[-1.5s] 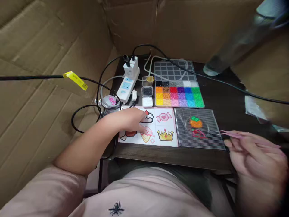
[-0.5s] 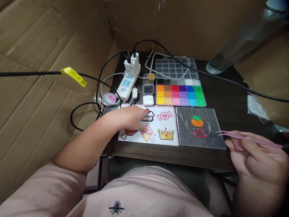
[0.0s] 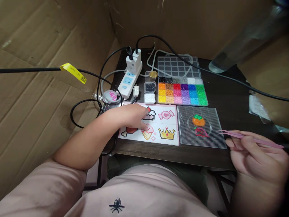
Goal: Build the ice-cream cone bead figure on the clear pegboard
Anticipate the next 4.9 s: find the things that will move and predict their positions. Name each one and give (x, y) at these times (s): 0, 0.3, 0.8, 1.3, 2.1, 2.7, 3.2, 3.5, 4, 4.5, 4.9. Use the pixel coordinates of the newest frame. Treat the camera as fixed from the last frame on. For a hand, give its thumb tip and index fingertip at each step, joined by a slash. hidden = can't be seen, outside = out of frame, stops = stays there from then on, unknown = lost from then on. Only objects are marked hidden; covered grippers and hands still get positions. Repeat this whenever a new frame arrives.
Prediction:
pink tweezers: (249, 137) (248, 137) (232, 137) (240, 140) (257, 135) (215, 73) (217, 78) (233, 94) (231, 93) (233, 92) (234, 93)
right hand: (239, 136)/(238, 135) (234, 134)/(236, 136) (232, 133)/(228, 136) (231, 135)/(224, 136) (249, 128)/(240, 128) (197, 70)/(196, 78) (202, 80)/(206, 80) (218, 92)/(222, 97) (221, 93)/(223, 93) (223, 89)/(229, 93) (224, 90)/(231, 93)

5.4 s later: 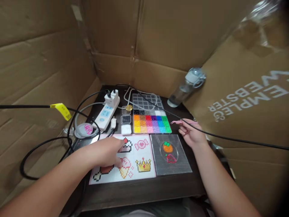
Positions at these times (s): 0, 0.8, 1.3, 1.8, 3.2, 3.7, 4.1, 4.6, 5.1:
pink tweezers: (184, 122) (159, 112) (157, 113) (157, 113) (194, 159) (188, 162) stops
right hand: (180, 121)/(181, 122) (150, 111)/(148, 115) (150, 113)/(148, 115) (149, 113)/(148, 116) (186, 155)/(187, 157) (182, 160)/(179, 162) stops

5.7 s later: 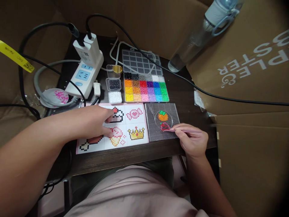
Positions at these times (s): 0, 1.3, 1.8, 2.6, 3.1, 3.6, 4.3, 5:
pink tweezers: (182, 131) (179, 87) (155, 76) (154, 78) (153, 78) (158, 76) (186, 109) (186, 135)
right hand: (175, 129)/(172, 132) (169, 84)/(165, 89) (146, 75)/(143, 80) (144, 77)/(142, 81) (144, 77)/(142, 82) (147, 72)/(147, 78) (182, 105)/(175, 107) (179, 131)/(174, 132)

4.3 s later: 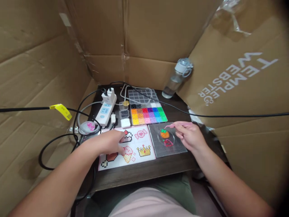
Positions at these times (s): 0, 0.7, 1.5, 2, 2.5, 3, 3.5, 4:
pink tweezers: (178, 126) (185, 147) (183, 147) (190, 143) (193, 116) (165, 103) (160, 106) (176, 110)
right hand: (173, 123)/(171, 125) (179, 145)/(175, 146) (176, 145)/(174, 146) (188, 141)/(185, 141) (191, 113)/(190, 117) (159, 102)/(162, 104) (156, 105)/(155, 107) (168, 109)/(167, 111)

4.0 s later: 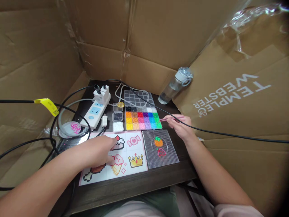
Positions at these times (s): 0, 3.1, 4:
right hand: (165, 117)/(163, 118) (175, 115)/(173, 119) (167, 116)/(170, 117)

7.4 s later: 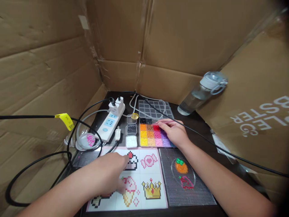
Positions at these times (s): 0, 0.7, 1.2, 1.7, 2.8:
pink tweezers: (166, 122) (165, 124) (170, 122) (200, 145) (211, 192)
right hand: (158, 122)/(155, 125) (157, 123)/(154, 125) (159, 119)/(158, 122) (190, 144)/(187, 145) (200, 192)/(200, 193)

